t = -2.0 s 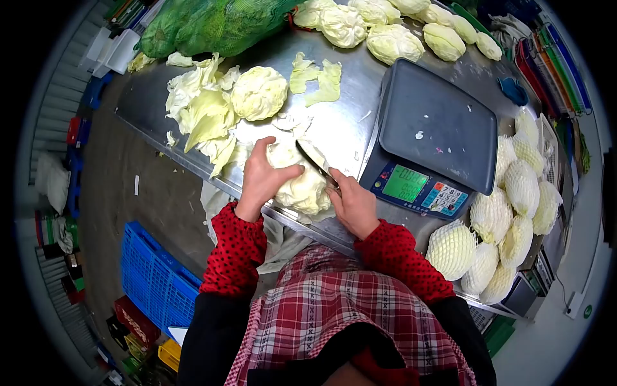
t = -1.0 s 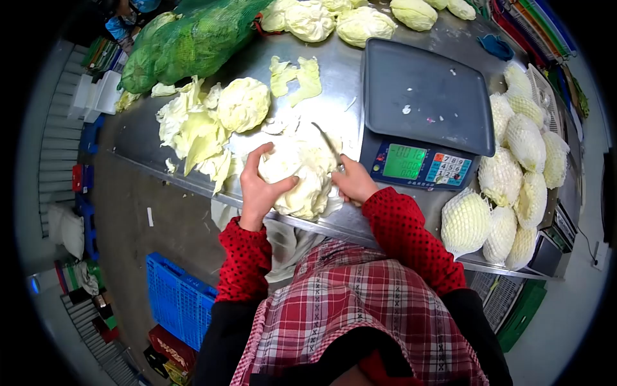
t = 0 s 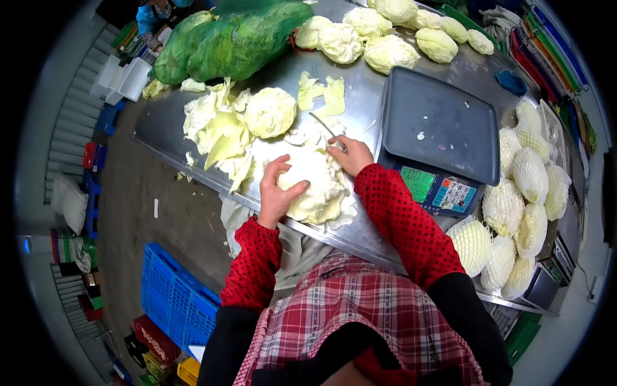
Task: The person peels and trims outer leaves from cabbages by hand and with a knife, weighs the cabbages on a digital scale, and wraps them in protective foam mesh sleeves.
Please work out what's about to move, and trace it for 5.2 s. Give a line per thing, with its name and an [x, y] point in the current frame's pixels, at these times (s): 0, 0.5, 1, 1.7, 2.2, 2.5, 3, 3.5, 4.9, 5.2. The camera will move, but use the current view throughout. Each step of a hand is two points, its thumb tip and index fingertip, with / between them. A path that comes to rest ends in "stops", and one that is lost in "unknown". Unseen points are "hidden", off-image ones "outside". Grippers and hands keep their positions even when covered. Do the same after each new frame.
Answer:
pale cabbage head: [311, 184] [312, 183] [314, 168] [316, 184] [307, 205] [301, 204] [283, 180] [287, 171] [312, 176] [310, 177]
curved knife with wooden handle: [331, 134] [322, 138] [333, 116] [348, 123] [313, 182] [346, 114] [327, 164] [325, 131] [345, 154] [342, 153]
pale yellow cabbage leaf: hidden hidden [315, 127] [331, 126] [331, 126] [331, 126] [331, 126] [331, 126] hidden hidden
left hand: [305, 184]/[290, 170] [306, 185]/[290, 172] [314, 167]/[283, 144] [309, 195]/[287, 156] [308, 211]/[280, 174] [289, 210]/[272, 187] [251, 168]/[254, 167] [255, 159]/[262, 161] [311, 204]/[287, 160] [322, 201]/[298, 155]
right hand: [326, 152]/[332, 145] [324, 148]/[328, 140] [329, 123]/[332, 114] [331, 145]/[340, 132] [312, 193]/[314, 178] [329, 136]/[342, 126] [311, 173]/[315, 148] [316, 160]/[312, 144] [336, 174]/[338, 164] [330, 179]/[333, 164]

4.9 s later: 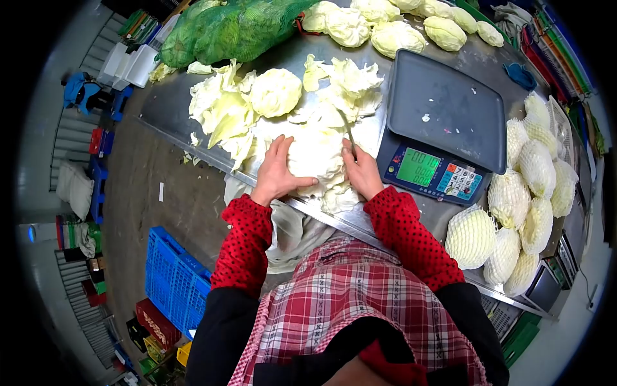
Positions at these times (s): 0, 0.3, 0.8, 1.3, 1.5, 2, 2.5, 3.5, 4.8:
pale cabbage head: [315, 156] [313, 156] [262, 142] [277, 142] [272, 140] [430, 94] stops
curved knife with wooden handle: [349, 134] [345, 133] [349, 133] [341, 104] [343, 117] [363, 202] [355, 203] [331, 172] [381, 188]
white foam mesh sleeve: hidden hidden [295, 186] [295, 186] [295, 186] [295, 186] [295, 186] [263, 146] [420, 201]
left hand: [312, 182]/[289, 137] [323, 179]/[301, 132] [249, 143]/[246, 127] [253, 144]/[252, 127] [235, 150]/[259, 125] [440, 101]/[419, 58] [272, 139]/[255, 131] [263, 160]/[254, 160] [395, 137]/[390, 135]
right hand: [338, 152]/[342, 144] [332, 157]/[336, 143] [335, 151]/[343, 142] [314, 131]/[313, 123] [323, 140]/[325, 132] [377, 208]/[384, 187] [378, 225]/[389, 212] [344, 203]/[356, 183] [450, 128]/[458, 114]

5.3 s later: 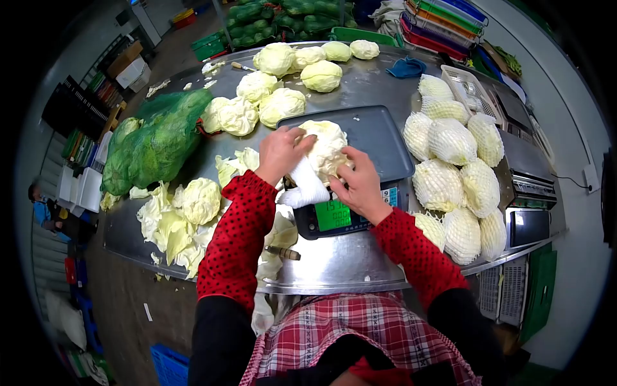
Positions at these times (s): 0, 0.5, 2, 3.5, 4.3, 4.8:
pale cabbage head: [321, 150] [318, 150] [316, 161] [339, 137] [316, 143] [323, 123]
white foam mesh sleeve: [305, 183] [303, 195] [345, 183] [349, 131] [320, 138] [324, 121]
white cabbage leaf piece: hidden [352, 174] [187, 167] stops
left hand: [313, 140]/[303, 136] [329, 161]/[298, 131] [307, 133]/[309, 135] [318, 107]/[305, 114] [289, 122]/[300, 122] [291, 117]/[304, 125]
right hand: [334, 178]/[341, 172] [361, 172]/[364, 166] [346, 138]/[344, 138] [375, 139]/[366, 140] [349, 132]/[342, 130] [362, 120]/[350, 117]

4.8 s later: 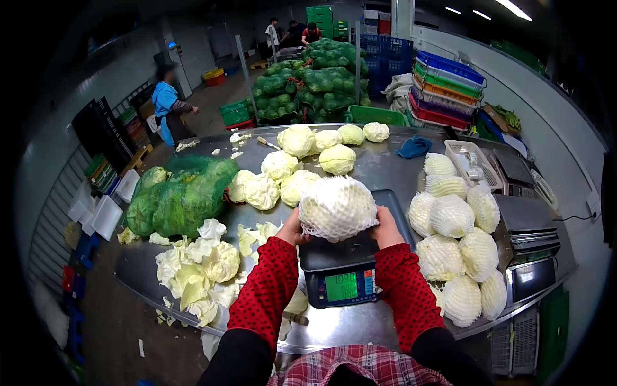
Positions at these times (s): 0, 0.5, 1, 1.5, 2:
pale cabbage head: [336, 207] [336, 218] [335, 217] [340, 221] [336, 217]
left hand: [309, 200]/[320, 208] [304, 229]/[308, 233] [315, 216]/[307, 214] [336, 209]/[319, 200] [309, 212]/[306, 210]
right hand: [369, 205]/[360, 202] [364, 240]/[362, 242] [363, 209]/[363, 204] [350, 212]/[354, 210] [347, 232]/[363, 217]

